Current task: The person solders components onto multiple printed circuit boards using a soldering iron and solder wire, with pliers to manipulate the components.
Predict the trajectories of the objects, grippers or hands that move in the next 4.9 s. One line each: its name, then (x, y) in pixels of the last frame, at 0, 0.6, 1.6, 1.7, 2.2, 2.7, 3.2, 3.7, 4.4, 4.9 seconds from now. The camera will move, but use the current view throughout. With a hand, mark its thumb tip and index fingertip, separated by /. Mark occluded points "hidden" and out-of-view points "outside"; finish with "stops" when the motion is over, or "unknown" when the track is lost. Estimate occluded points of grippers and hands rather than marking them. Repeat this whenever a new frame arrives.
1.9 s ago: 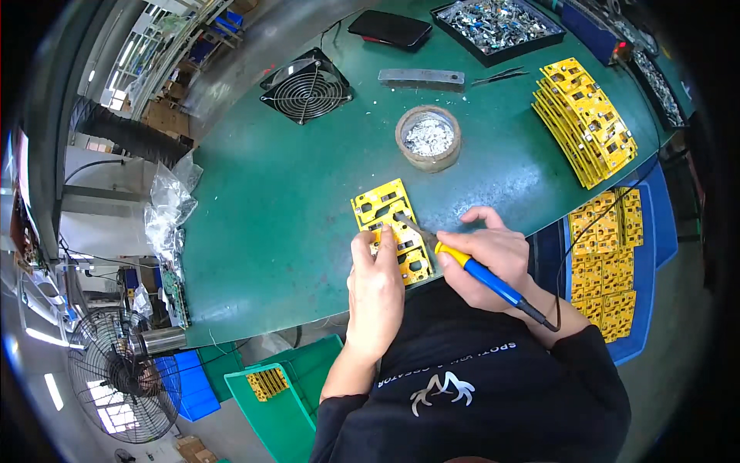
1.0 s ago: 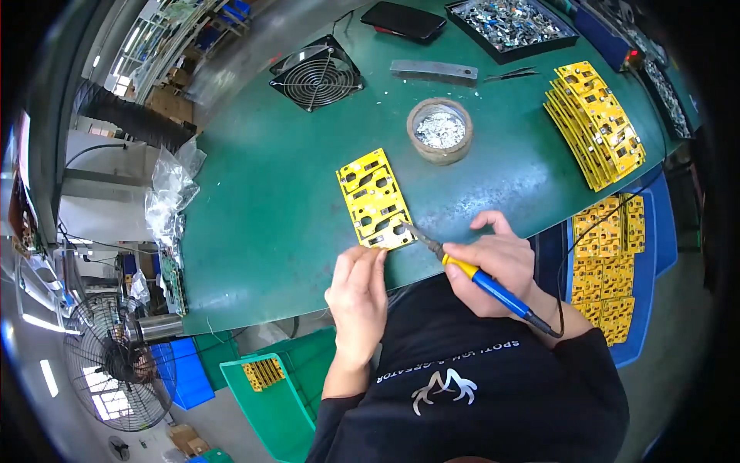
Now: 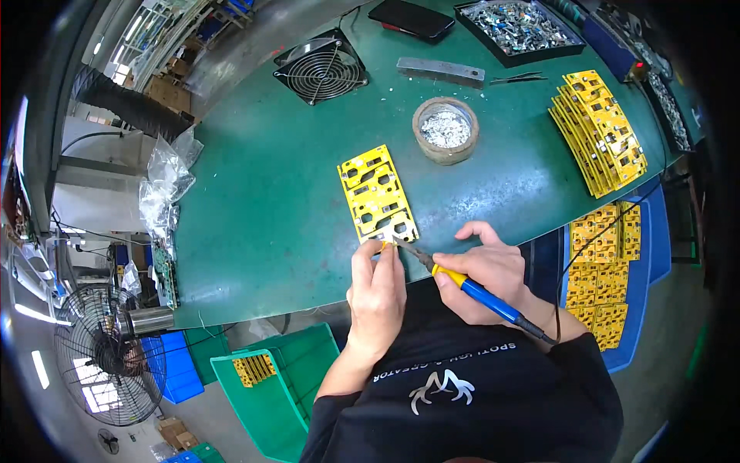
blue and yellow soldering iron: (467, 284) (480, 277) (502, 237) (501, 237) (496, 241) (504, 217) (482, 265) (481, 265) (484, 264) (505, 208)
yellow circuit board panel: (378, 199) (375, 199) (390, 229) (388, 229) (388, 242) (405, 230) (405, 229) (405, 229) (405, 229) (385, 203)
left hand: (394, 257)/(391, 245) (375, 272)/(383, 235) (363, 202)/(362, 191) (368, 210)/(367, 199) (357, 256)/(352, 252) (372, 256)/(367, 258) (400, 239)/(400, 231) (407, 239)/(405, 228) (397, 258)/(396, 223) (382, 223)/(376, 199)
right hand: (439, 276)/(439, 262) (451, 267)/(450, 252) (476, 227)/(481, 201) (476, 228)/(480, 202) (474, 233)/(477, 208) (483, 211)/(489, 185) (459, 255)/(456, 240) (458, 256)/(454, 243) (457, 255)/(458, 242) (482, 200)/(489, 173)

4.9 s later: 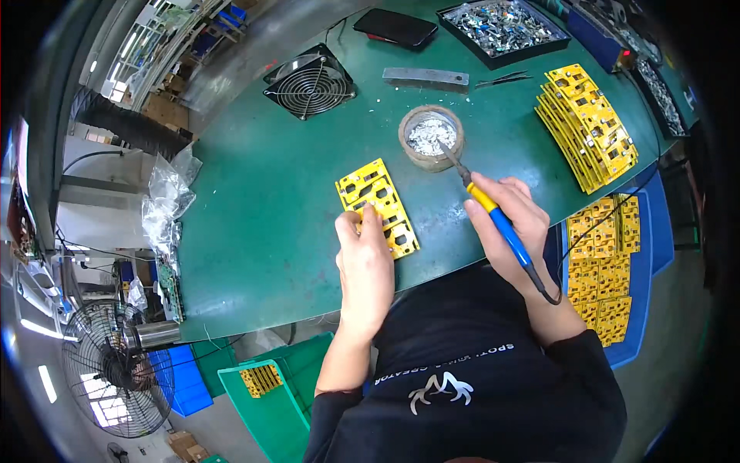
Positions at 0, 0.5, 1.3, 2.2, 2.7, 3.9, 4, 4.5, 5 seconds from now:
blue and yellow soldering iron: (494, 211) (474, 264) (470, 269) (488, 247) (463, 279) (473, 273) (482, 258) (458, 233) (431, 239)
yellow circuit board panel: (377, 212) (374, 211) (374, 209) (372, 205) (372, 205) (372, 205) (372, 205) (383, 218) (394, 221)
thin solder wire: hidden (370, 256) hidden (381, 252) (384, 250) hidden hidden (389, 272) (373, 270)
left hand: (375, 232)/(368, 209) (375, 266)/(373, 266) (380, 271)/(382, 243) (385, 262)/(380, 260) (392, 260)/(386, 253) (373, 271)/(379, 239) (373, 270)/(379, 237) (397, 273)/(388, 270) (369, 276)/(367, 279)
right hand: (470, 204)/(475, 177) (446, 258)/(446, 235) (442, 264)/(440, 242) (462, 238)/(464, 213) (437, 276)/(436, 259) (445, 265)/(444, 248) (455, 250)/(456, 229) (435, 246)/(437, 212) (410, 267)/(413, 209)

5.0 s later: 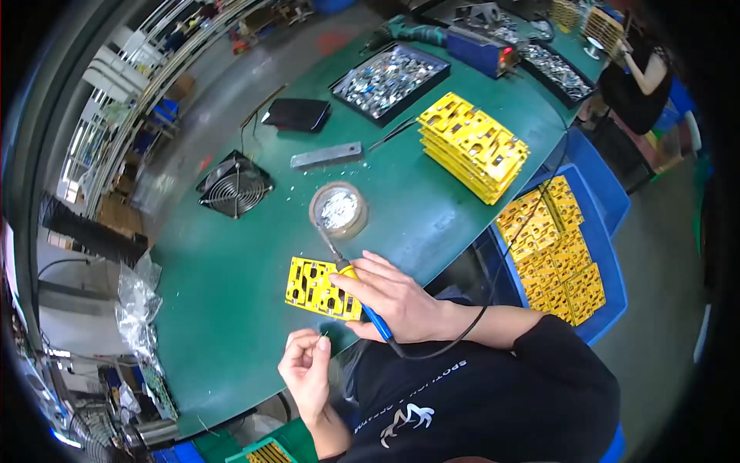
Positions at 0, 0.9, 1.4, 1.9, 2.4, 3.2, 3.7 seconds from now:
blue and yellow soldering iron: (361, 296) (531, 173) (396, 302) (394, 305) (410, 288) (392, 312) (389, 300)
yellow circuit board panel: (328, 289) (470, 128) stops
thin solder wire: (325, 335) (353, 317) (368, 320) (372, 322) (380, 320) (370, 321) hidden
left hand: (323, 341)/(322, 344) (343, 327)/(349, 327) (360, 322)/(373, 320) (367, 326)/(384, 329) (375, 338)/(385, 335) (375, 332)/(380, 329) (399, 299)/(401, 291)
right hand: (352, 324)/(336, 276) (485, 190)/(516, 135) (376, 319)/(365, 299) (377, 324)/(362, 303) (390, 307)/(379, 291) (377, 320)/(367, 311) (380, 354)/(364, 270)

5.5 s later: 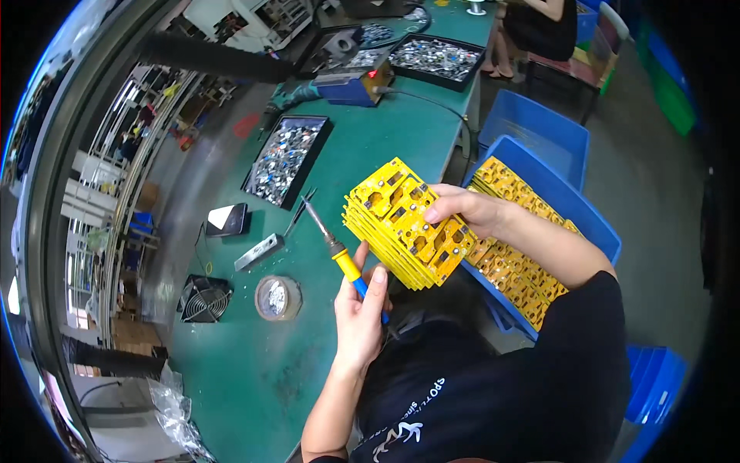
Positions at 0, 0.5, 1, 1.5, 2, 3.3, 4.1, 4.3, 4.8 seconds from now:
blue and yellow soldering iron: (356, 279) (393, 284) (352, 275) (347, 281) (349, 282) (330, 280) (298, 371) (296, 374) (308, 331)
yellow circuit board panel: (414, 216) (493, 218) (548, 145) (519, 165) (516, 170) hidden hidden hidden hidden
stack of yellow circuit boards: (406, 227) (480, 220) (546, 149) (521, 165) (516, 168) (492, 179) hidden hidden hidden
left hand: (382, 269)/(364, 247) (420, 280)/(403, 247) (374, 265)/(360, 243) (369, 270)/(357, 251) (369, 269)/(358, 252) (340, 265)/(351, 257) (316, 381)/(334, 375) (331, 377)/(337, 371) (325, 385)/(334, 383)
right hand: (425, 216)/(389, 208) (515, 210)/(469, 197) (554, 144)/(541, 140) (523, 160)/(515, 161) (518, 168)/(507, 166) (451, 354)/(421, 351) (314, 382)/(290, 377) (314, 380)/(293, 388) (326, 339)/(314, 346)

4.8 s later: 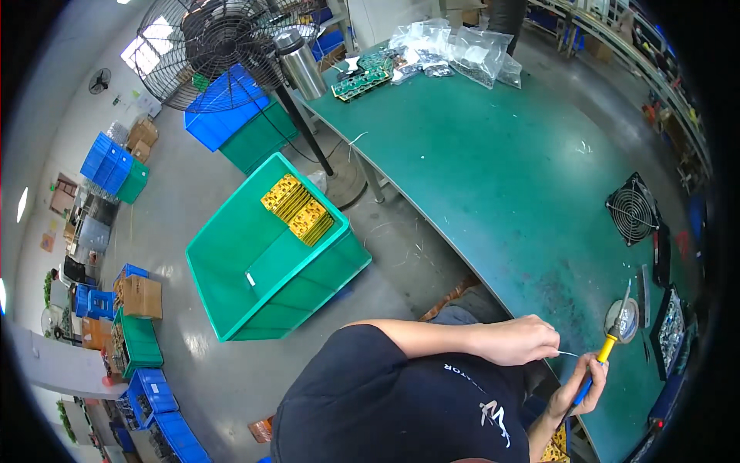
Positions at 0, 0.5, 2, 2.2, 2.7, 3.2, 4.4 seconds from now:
blue and yellow soldering iron: (600, 360) (602, 373) (615, 364) stops
stack of yellow circuit boards: (311, 222) (311, 222) (316, 224) (319, 231) (339, 265) (343, 265) hidden
left hand: (554, 357)/(544, 356) (404, 266)/(410, 260) (315, 222)/(311, 227) (318, 229)/(314, 238) (334, 265)/(331, 273) (337, 237)/(335, 250) unknown
right hand: (581, 362)/(589, 361) (595, 367)/(603, 361) (605, 361)/(612, 356) (609, 358)/(619, 352) (610, 359)/(619, 353) stops

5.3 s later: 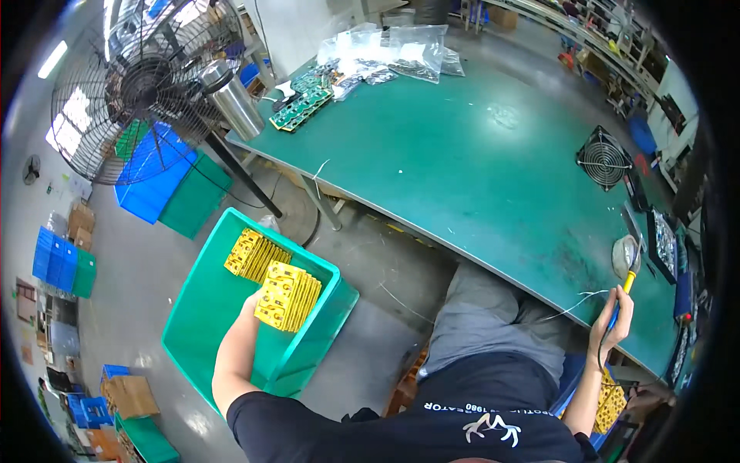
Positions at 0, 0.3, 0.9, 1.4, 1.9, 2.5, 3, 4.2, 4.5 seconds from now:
blue and yellow soldering iron: (623, 296) (619, 295) (614, 270) (558, 178) (560, 179) (610, 273) (633, 298) (632, 290) (633, 290)
thin solder wire: (576, 304) (578, 300) hidden hidden hidden (573, 280) (582, 305) stops
stack of yellow circuit boards: hidden hidden hidden (563, 172) (524, 158) (535, 166) stops
right hand: (615, 294)/(620, 288) (611, 294)/(616, 288) (597, 272)/(607, 265) (544, 184)/(555, 173) (548, 179)/(555, 167) (597, 270)/(604, 262) (623, 295)/(631, 287) stops

